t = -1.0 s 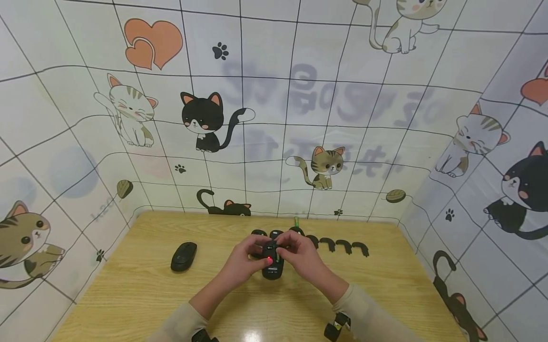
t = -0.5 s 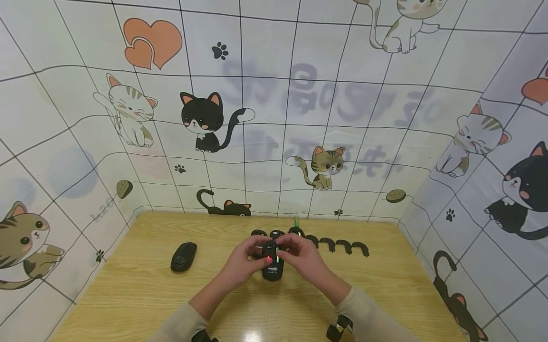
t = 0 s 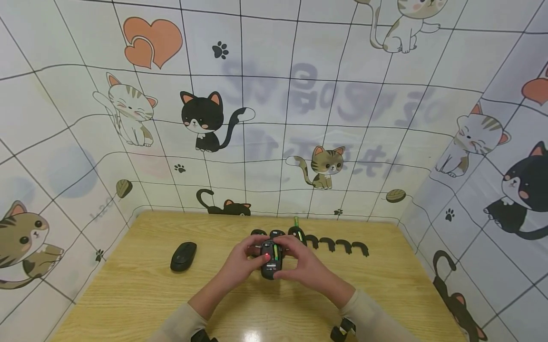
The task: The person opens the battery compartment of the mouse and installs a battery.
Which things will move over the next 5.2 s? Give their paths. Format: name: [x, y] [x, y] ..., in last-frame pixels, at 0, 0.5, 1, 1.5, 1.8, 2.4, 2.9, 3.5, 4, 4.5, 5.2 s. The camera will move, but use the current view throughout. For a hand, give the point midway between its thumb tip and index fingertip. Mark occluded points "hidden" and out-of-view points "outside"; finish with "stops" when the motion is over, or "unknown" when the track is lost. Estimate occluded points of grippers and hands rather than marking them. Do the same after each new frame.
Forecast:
black wireless mouse: [271, 260] [271, 260] [269, 257] [267, 257] [263, 256] [253, 252] [245, 247] [240, 243] stops
left hand: [273, 248] [273, 248] [273, 253] [269, 256] [266, 256] [256, 252] [248, 248] [244, 244] [242, 242] [240, 243] [241, 247]
right hand: [276, 258] [277, 261] [274, 258] [271, 257] [266, 257] [257, 252] [248, 248] [243, 245] stops

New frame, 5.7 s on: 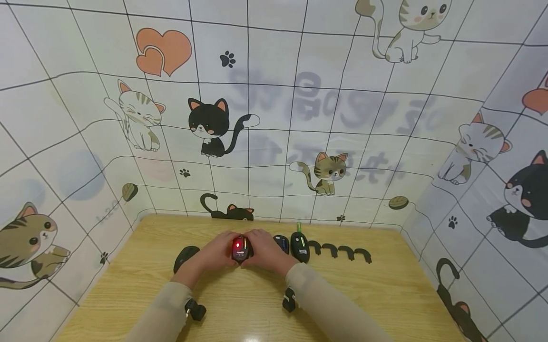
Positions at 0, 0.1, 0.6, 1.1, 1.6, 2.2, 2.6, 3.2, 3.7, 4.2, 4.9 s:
black wireless mouse: [185, 256] [185, 256] [185, 256] [185, 256] [185, 256] [185, 261] [186, 260] [185, 260] [186, 260] [191, 257] [210, 252]
left hand: [243, 251] [243, 251] [242, 249] [230, 248] [210, 247] [194, 251] [190, 256] [190, 261] [190, 262] [193, 258] [213, 254]
right hand: [245, 252] [245, 251] [243, 252] [235, 252] [221, 255] [202, 260] [193, 262] [189, 263] [189, 265] [192, 260] [213, 254]

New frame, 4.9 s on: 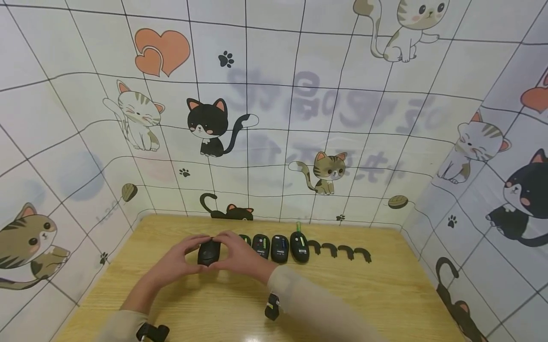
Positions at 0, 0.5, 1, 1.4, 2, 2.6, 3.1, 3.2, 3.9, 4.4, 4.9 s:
black wireless mouse: [209, 252] [223, 250] [240, 251] [250, 250] [263, 251] [275, 255] stops
left hand: [213, 254] [228, 252] [244, 253] [253, 253] [267, 253] [276, 257] [278, 254] stops
right hand: [212, 253] [229, 251] [244, 251] [253, 252] [268, 253] [280, 256] [283, 257] [284, 257] [283, 253] stops

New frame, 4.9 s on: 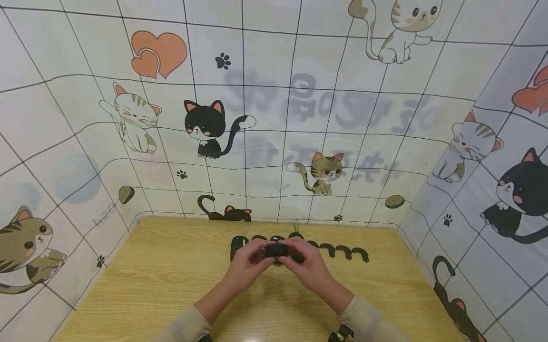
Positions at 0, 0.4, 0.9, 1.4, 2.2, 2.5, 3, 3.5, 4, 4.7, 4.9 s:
black wireless mouse: [276, 252] [276, 259] [276, 264] [277, 265] [277, 268] [277, 268] [278, 268] [279, 267] [279, 271] stops
black curved battery cover: hidden [277, 247] [277, 247] [277, 249] [277, 251] [277, 252] [278, 252] [279, 249] [291, 237] [346, 234] [360, 236]
right hand: [282, 252] [282, 251] [281, 249] [281, 251] [280, 256] [280, 256] [281, 256] [281, 253] [294, 239] [355, 236] [369, 237]

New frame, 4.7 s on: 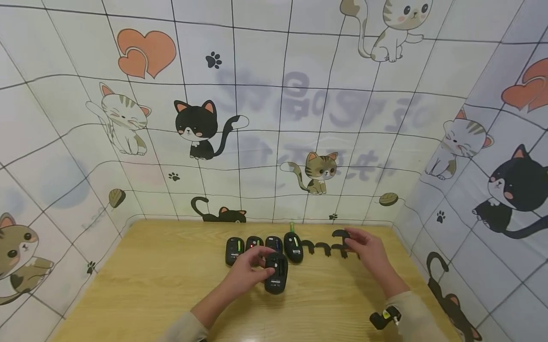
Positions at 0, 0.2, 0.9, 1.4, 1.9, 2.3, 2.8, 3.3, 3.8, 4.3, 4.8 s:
black curved battery cover: [341, 234] [355, 235] [372, 245] [372, 249] stops
right hand: [350, 235] [364, 236] [380, 246] [379, 250] [377, 246] [350, 233] [314, 222] [299, 224] [295, 227] [297, 229] [299, 224]

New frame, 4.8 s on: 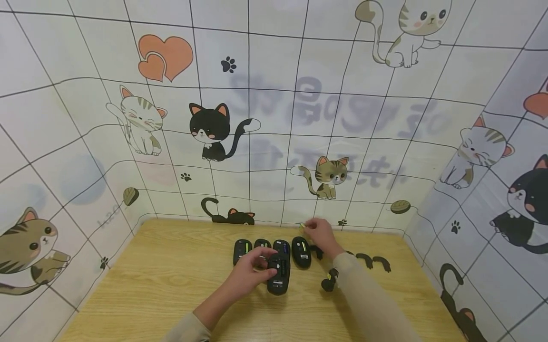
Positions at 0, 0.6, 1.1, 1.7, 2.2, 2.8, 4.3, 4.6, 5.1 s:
green battery: [303, 226] [303, 227] [301, 233] [300, 251] [293, 257] [288, 264] [288, 268] [286, 267] [283, 262]
right hand: [308, 228] [308, 229] [304, 231] [300, 244] [295, 251] [289, 258] [289, 259] [286, 259] [282, 268]

